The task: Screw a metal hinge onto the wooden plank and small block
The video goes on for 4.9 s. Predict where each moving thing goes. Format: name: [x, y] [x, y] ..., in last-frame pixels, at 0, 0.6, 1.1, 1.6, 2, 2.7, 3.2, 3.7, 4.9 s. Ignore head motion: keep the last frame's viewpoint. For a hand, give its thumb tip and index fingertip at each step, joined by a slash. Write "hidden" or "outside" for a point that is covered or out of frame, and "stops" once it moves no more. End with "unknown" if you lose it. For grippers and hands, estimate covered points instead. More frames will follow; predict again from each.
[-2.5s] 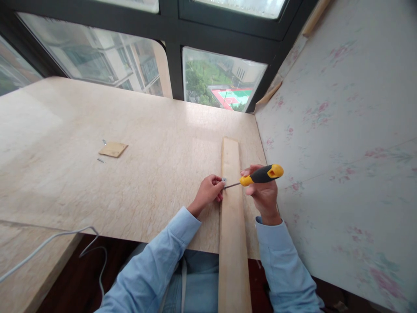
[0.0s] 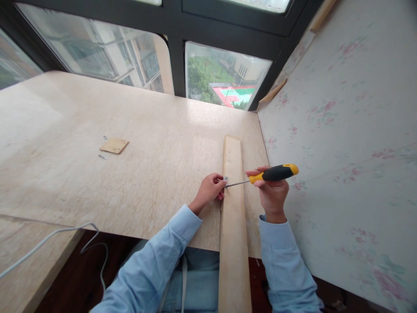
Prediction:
yellow and black screwdriver: [267, 176] [256, 174] [257, 175] [256, 174] [258, 177] [257, 179] [256, 181] [254, 175] [251, 173]
right hand: [255, 182]/[260, 170] [248, 181]/[252, 168] [258, 185]/[263, 153] [241, 185]/[255, 164] [250, 185]/[256, 165] [248, 186]/[256, 166] [252, 187]/[260, 158] [240, 181]/[254, 172] [241, 182]/[252, 171]

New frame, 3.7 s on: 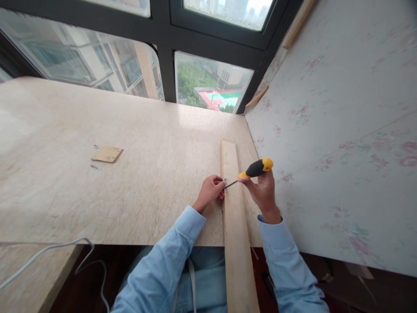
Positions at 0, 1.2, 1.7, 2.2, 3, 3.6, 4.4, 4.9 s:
yellow and black screwdriver: [251, 171] [249, 170] [252, 173] [252, 172] [267, 165] [252, 178] [249, 173] [249, 173]
left hand: [226, 183]/[225, 183] [226, 183]/[224, 183] [228, 183]/[225, 182] [226, 183]/[225, 182] [227, 182]/[225, 181] [227, 179]/[225, 176] [230, 181]/[229, 175] [215, 186]/[216, 180]
right hand: [239, 178]/[250, 169] [241, 178]/[248, 167] [251, 180]/[247, 160] [242, 178]/[250, 161] [260, 165]/[264, 163] [247, 178]/[253, 180] [231, 190]/[234, 176] [225, 185]/[226, 172]

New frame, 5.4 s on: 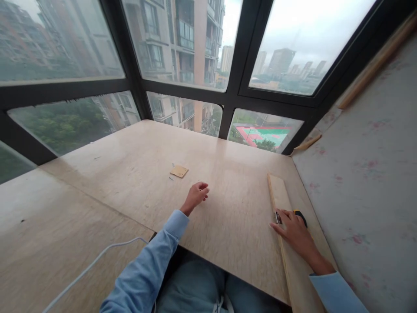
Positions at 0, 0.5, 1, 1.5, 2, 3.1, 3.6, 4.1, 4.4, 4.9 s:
small wooden block: [179, 171] [179, 171] [181, 172] [179, 173] [199, 169] [259, 212] [259, 212] [258, 212] [261, 212] [266, 213]
left hand: [208, 189]/[208, 187] [182, 177]/[174, 164] [177, 178]/[180, 162] [177, 179]/[181, 164] [202, 178]/[197, 161] [262, 209]/[260, 202] [259, 205]/[258, 200] [258, 206]/[256, 201] [261, 207]/[258, 199] [265, 207]/[264, 201]

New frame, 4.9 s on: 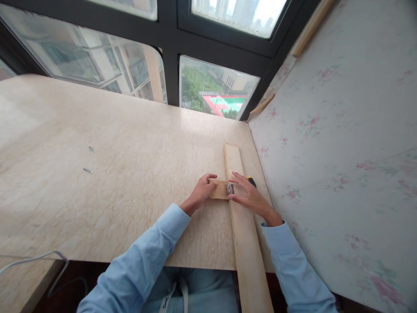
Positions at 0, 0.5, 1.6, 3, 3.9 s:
left hand: [217, 184]/[217, 177] [220, 184]/[217, 177] [229, 186]/[221, 179] stops

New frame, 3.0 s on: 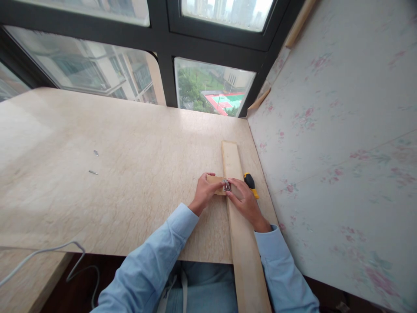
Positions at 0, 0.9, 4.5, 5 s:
small silver screw: [93, 172] [93, 172] [213, 166] [225, 174]
right hand: [229, 192]/[227, 179] [229, 190]/[227, 181] [213, 164]/[214, 164] [228, 172]/[229, 173]

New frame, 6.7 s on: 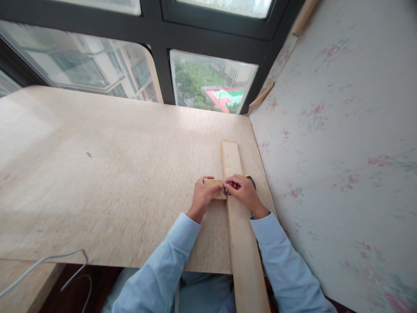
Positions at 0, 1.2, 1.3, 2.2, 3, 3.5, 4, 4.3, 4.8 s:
yellow and black screwdriver: [252, 183] [252, 183] [252, 183] [269, 177] [280, 174] [266, 173] [265, 172] [264, 173] [258, 171]
right hand: [226, 184]/[224, 185] [235, 178]/[234, 177] [244, 178]/[244, 173] [272, 173]/[269, 170] [277, 178]/[284, 161] [263, 177]/[270, 163] [262, 177]/[269, 163] [262, 177]/[267, 163] [255, 177]/[261, 160]

